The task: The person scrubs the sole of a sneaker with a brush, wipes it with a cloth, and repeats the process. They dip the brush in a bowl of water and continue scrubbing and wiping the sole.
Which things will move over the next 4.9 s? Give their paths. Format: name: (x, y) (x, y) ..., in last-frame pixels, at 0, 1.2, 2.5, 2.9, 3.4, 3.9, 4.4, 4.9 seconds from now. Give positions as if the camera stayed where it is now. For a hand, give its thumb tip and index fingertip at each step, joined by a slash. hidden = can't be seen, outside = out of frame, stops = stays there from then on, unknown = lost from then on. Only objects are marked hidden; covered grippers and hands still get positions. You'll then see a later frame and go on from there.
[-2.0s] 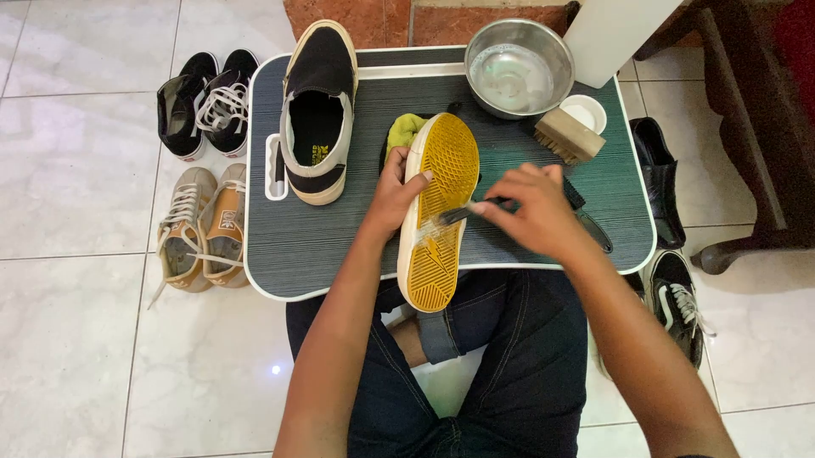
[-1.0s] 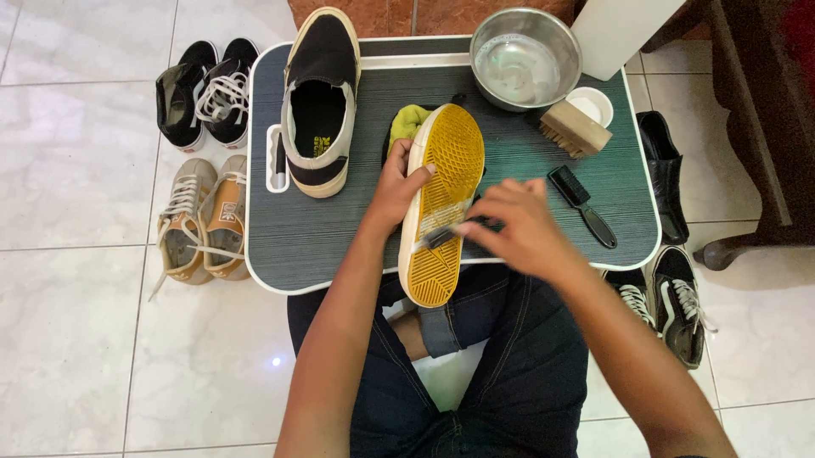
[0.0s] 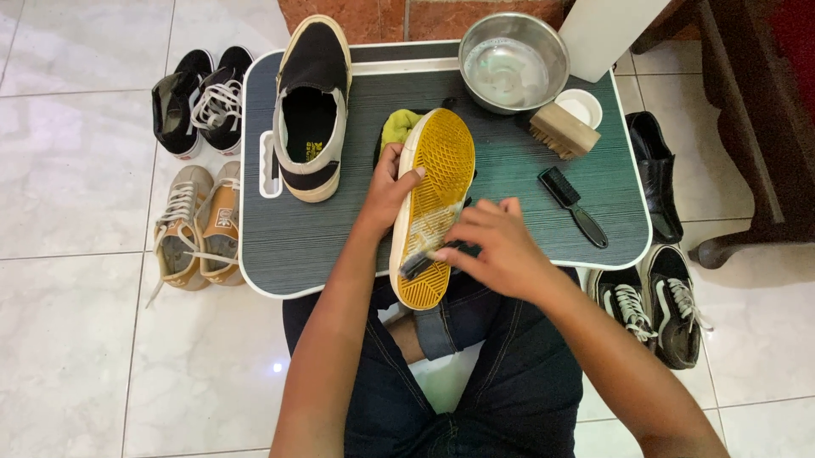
slim black scrubbing brush: (450, 251) (485, 236) (451, 264) (447, 270) (448, 265) (448, 271) (447, 261) (434, 273)
right hand: (433, 255)/(448, 249) (473, 237)/(488, 237) (435, 270)/(447, 261) (433, 277)/(450, 268) (433, 271)/(451, 264) (434, 278)/(450, 270) (432, 267)/(451, 261) (422, 274)/(440, 265)

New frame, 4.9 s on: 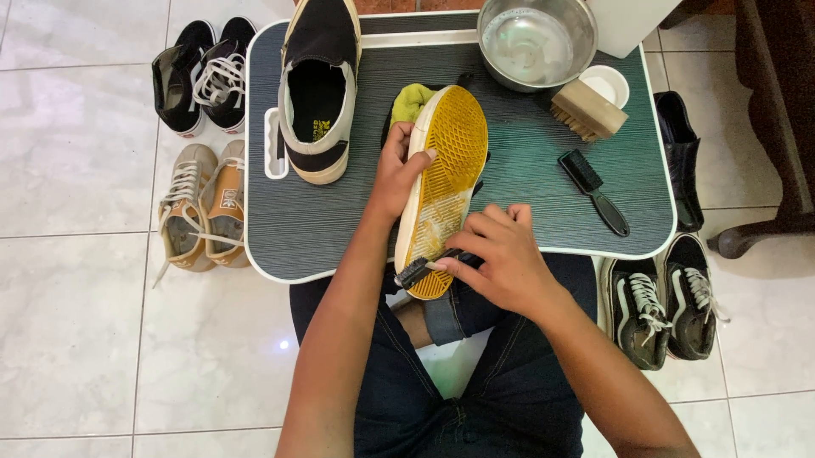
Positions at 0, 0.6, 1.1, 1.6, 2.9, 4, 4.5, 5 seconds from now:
slim black scrubbing brush: (447, 261) (466, 240) (472, 228) (484, 203) (458, 224) (456, 221) (475, 192) (461, 227)
right hand: (434, 262)/(453, 253) (452, 243)/(465, 233) (459, 228)/(473, 221) (473, 206)/(488, 202) (441, 230)/(457, 219) (438, 227)/(454, 216) (460, 197)/(477, 191) (448, 231)/(464, 218)

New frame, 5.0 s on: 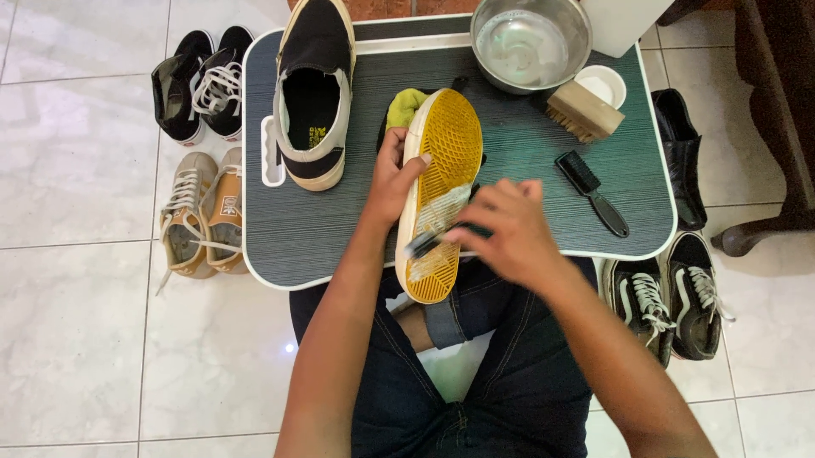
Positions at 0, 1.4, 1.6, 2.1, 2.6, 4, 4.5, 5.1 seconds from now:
slip-on sneaker with yellow sole: (437, 196) (432, 186) (432, 187) (433, 187) (434, 187) (409, 176) stops
slim black scrubbing brush: (457, 233) (472, 260) (493, 236) (497, 215) (484, 203) (692, 286) stops
yellow-green and gray cloth: (405, 108) (405, 108) (405, 108) (405, 108) (405, 108) hidden (536, 220) (575, 264)
left hand: (432, 153)/(420, 140) (413, 146)/(401, 135) (418, 147)/(404, 135) (419, 148)/(406, 135) (422, 148)/(409, 135) (382, 140)/(385, 126) (376, 140)/(380, 128) (380, 140)/(380, 134)
right hand: (444, 236)/(460, 224) (456, 260)/(474, 247) (485, 230)/(500, 222) (488, 210)/(507, 204) (476, 203)/(494, 197) (437, 216)/(449, 156) (510, 226)/(529, 219) (547, 230)/(604, 180)

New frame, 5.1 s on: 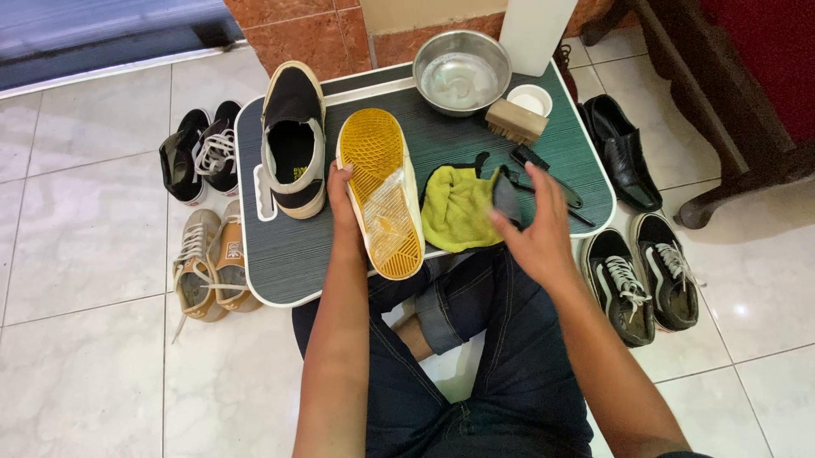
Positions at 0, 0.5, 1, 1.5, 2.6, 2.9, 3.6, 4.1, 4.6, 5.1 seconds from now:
yellow-green and gray cloth: (469, 206) (480, 189) (443, 203) (427, 172) (416, 200) (420, 192) (412, 225) (427, 203) (420, 215) (421, 194)
left hand: (351, 167)/(351, 163) (350, 167)/(351, 160) (361, 164)/(358, 161) (370, 162)/(364, 160) (373, 165)/(366, 159) (376, 164)/(367, 160) stops
right hand: (495, 215)/(530, 166) (520, 160)/(517, 186) (435, 201)/(434, 215) (403, 187)/(410, 198) (385, 203)/(399, 207) (397, 198)/(413, 209) (397, 247)/(393, 246) (410, 215)/(426, 229) (406, 245)/(400, 238) (396, 218)/(409, 222)

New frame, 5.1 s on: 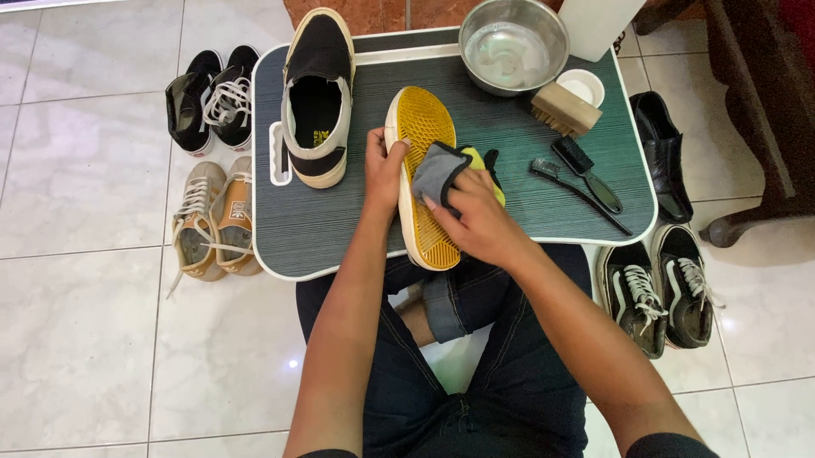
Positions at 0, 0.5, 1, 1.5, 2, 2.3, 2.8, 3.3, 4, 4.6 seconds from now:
yellow-green and gray cloth: (456, 182) (452, 176) (457, 177) (455, 185) (452, 189) (454, 184) (454, 206) (452, 207) (454, 215) (455, 218)
right hand: (427, 205)/(439, 211) (426, 191)/(448, 201) (426, 190)/(448, 207) (426, 210)/(443, 218) (422, 217)/(441, 225) (424, 208)/(448, 218) (437, 244)/(446, 247) (442, 237)/(459, 247) (424, 260)/(456, 267) (443, 265)/(451, 271)

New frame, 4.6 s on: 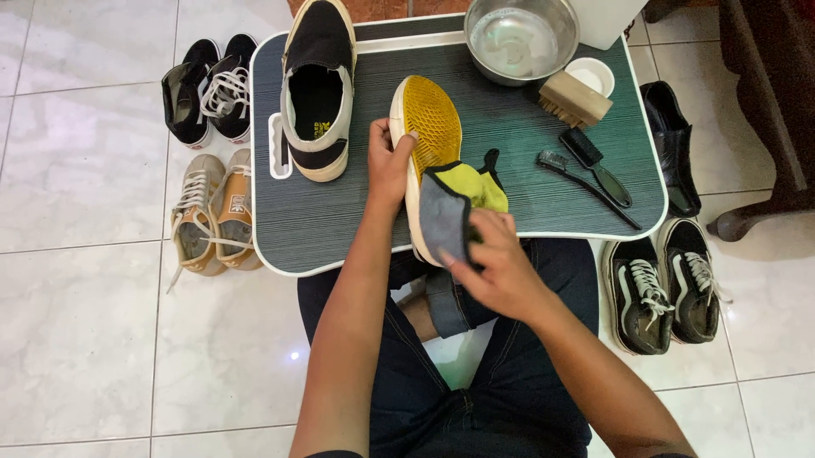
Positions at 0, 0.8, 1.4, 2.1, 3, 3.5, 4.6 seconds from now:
yellow-green and gray cloth: (461, 211) (462, 208) (462, 206) (473, 192) (483, 196) (517, 117) (311, 218)
right hand: (448, 260)/(457, 266) (445, 251)/(446, 253) (440, 254)/(444, 252) (463, 217)/(458, 222) (477, 211)/(479, 200) (482, 142)/(527, 110) (574, 198)/(587, 180)

